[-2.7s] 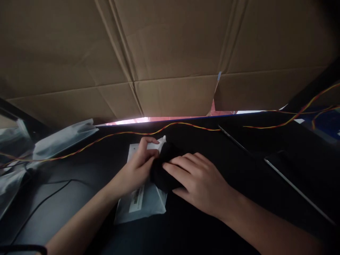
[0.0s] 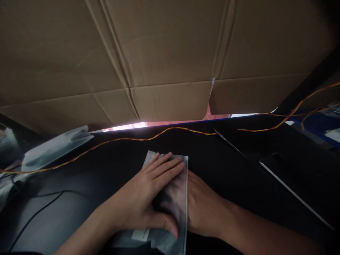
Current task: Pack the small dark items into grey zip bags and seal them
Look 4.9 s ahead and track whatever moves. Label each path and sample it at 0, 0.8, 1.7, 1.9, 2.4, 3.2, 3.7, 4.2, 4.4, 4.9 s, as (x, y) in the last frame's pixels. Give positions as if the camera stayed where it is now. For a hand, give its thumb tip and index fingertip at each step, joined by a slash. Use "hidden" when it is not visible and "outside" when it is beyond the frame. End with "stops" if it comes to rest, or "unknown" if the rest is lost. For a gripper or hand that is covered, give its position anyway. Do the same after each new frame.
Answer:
frosted grey zip bag with barcode label: (159, 204) (157, 200) (162, 225) (160, 228) (161, 229) (152, 213) (136, 198) (79, 199) stops
left hand: (176, 244)/(186, 164) (171, 217)/(176, 156) (167, 172)/(170, 155) (166, 175)/(170, 157) (172, 179)/(170, 178) (146, 153)/(142, 153) (147, 223)/(156, 191) unknown
right hand: (155, 218)/(149, 197) (169, 201)/(165, 188) (176, 184)/(172, 169) (182, 208)/(166, 163) (177, 211)/(163, 172) (176, 222)/(187, 221) (180, 170)/(194, 183) (183, 170)/(198, 182) (184, 167)/(195, 179) (181, 176)/(183, 147)

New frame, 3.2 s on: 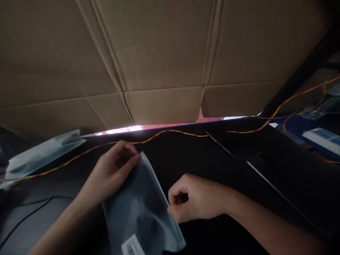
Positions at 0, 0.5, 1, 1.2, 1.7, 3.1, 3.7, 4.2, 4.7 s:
frosted grey zip bag with barcode label: (141, 209) (127, 199) (71, 202) (71, 202) (71, 202) hidden (153, 179) (163, 164) (161, 176)
left hand: (139, 155)/(136, 155) (139, 226)/(149, 193) unknown
right hand: (167, 221)/(178, 220) (172, 171)/(185, 183) (175, 172)/(189, 182) (176, 168)/(186, 179) (173, 177)/(176, 149) (172, 178)/(175, 150) (165, 203)/(161, 207) (169, 184)/(169, 182) (188, 148)/(187, 150)

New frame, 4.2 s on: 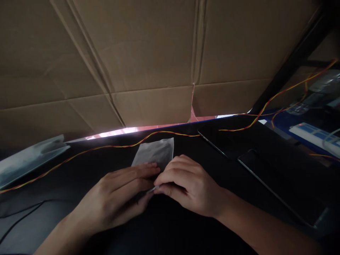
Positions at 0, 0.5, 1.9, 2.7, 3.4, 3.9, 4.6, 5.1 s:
frosted grey zip bag with barcode label: (146, 170) (142, 184) (76, 213) (55, 202) stops
small black cloth item: hidden hidden (189, 159) (156, 181) (157, 182) (163, 201) (158, 195) (151, 198)
left hand: (148, 192)/(159, 186) (124, 225)/(139, 226) (109, 168)/(95, 171) (130, 208)/(133, 190) (127, 204)/(127, 194) outside (132, 185)/(140, 195) (137, 176)/(144, 172)
right hand: (154, 191)/(155, 189) (179, 150)/(177, 152) (180, 171)/(181, 154) (177, 174)/(170, 163) (176, 205)/(187, 205) (188, 234)/(191, 228) (178, 164)/(173, 163) outside

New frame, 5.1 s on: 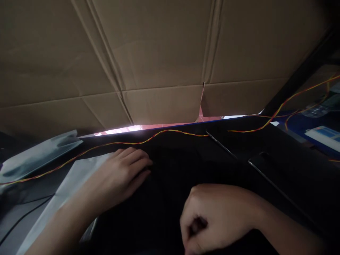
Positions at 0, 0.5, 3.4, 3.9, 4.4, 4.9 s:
small black cloth item: (162, 195) (171, 194) (180, 182) (185, 182) (180, 183) (178, 185)
left hand: (148, 173)/(154, 169) (157, 201)/(144, 199) (137, 188)/(144, 178) (160, 186)/(165, 190) (157, 176)/(162, 178) (155, 173)/(160, 175)
right hand: (187, 253)/(184, 253) (182, 171)/(175, 157) (226, 170)/(223, 169) (225, 190)/(214, 184) (236, 185)/(244, 178) (218, 186)/(204, 165)

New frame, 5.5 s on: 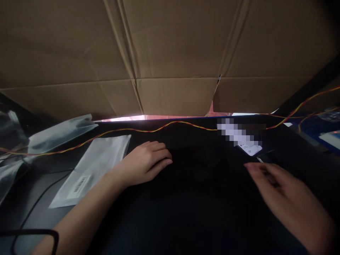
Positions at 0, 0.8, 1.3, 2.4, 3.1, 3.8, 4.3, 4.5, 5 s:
frosted grey zip bag with barcode label: (95, 167) (95, 167) (107, 180) (144, 182) (146, 178) (156, 200) (161, 200) (170, 196) (174, 196)
small black cloth item: (191, 174) (182, 173) (187, 170) (187, 170) (199, 143) (184, 174) hidden hidden hidden
left hand: (170, 160)/(170, 162) (165, 150)/(166, 154) (127, 150)/(134, 138) (136, 132)/(125, 157) (149, 136)/(142, 156) (186, 182)/(178, 181) (183, 171)/(190, 152) (189, 173)/(193, 151) (188, 165)/(191, 149)
right hand: (243, 165)/(242, 169) (190, 158)/(184, 156) (198, 140)/(193, 141) (187, 163)/(184, 165) (201, 153)/(190, 135) (170, 222)/(165, 217) (174, 211)/(158, 201) (160, 201)/(149, 184) (163, 203)/(154, 194)

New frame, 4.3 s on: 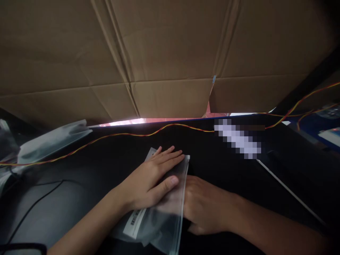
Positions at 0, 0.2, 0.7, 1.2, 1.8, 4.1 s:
frosted grey zip bag with barcode label: (157, 209) (166, 205) (170, 205) (168, 184) (166, 190) (48, 205)
left hand: (179, 177)/(186, 156) (185, 179)/(189, 155) (184, 171)/(187, 153) (170, 165)/(170, 145) (170, 183)/(175, 146) (153, 211)/(163, 187)
right hand: (170, 221)/(153, 210) (154, 211)/(143, 192) (157, 214)/(147, 204) (188, 175)/(177, 163) (184, 168)/(180, 153) (182, 164)/(199, 174)

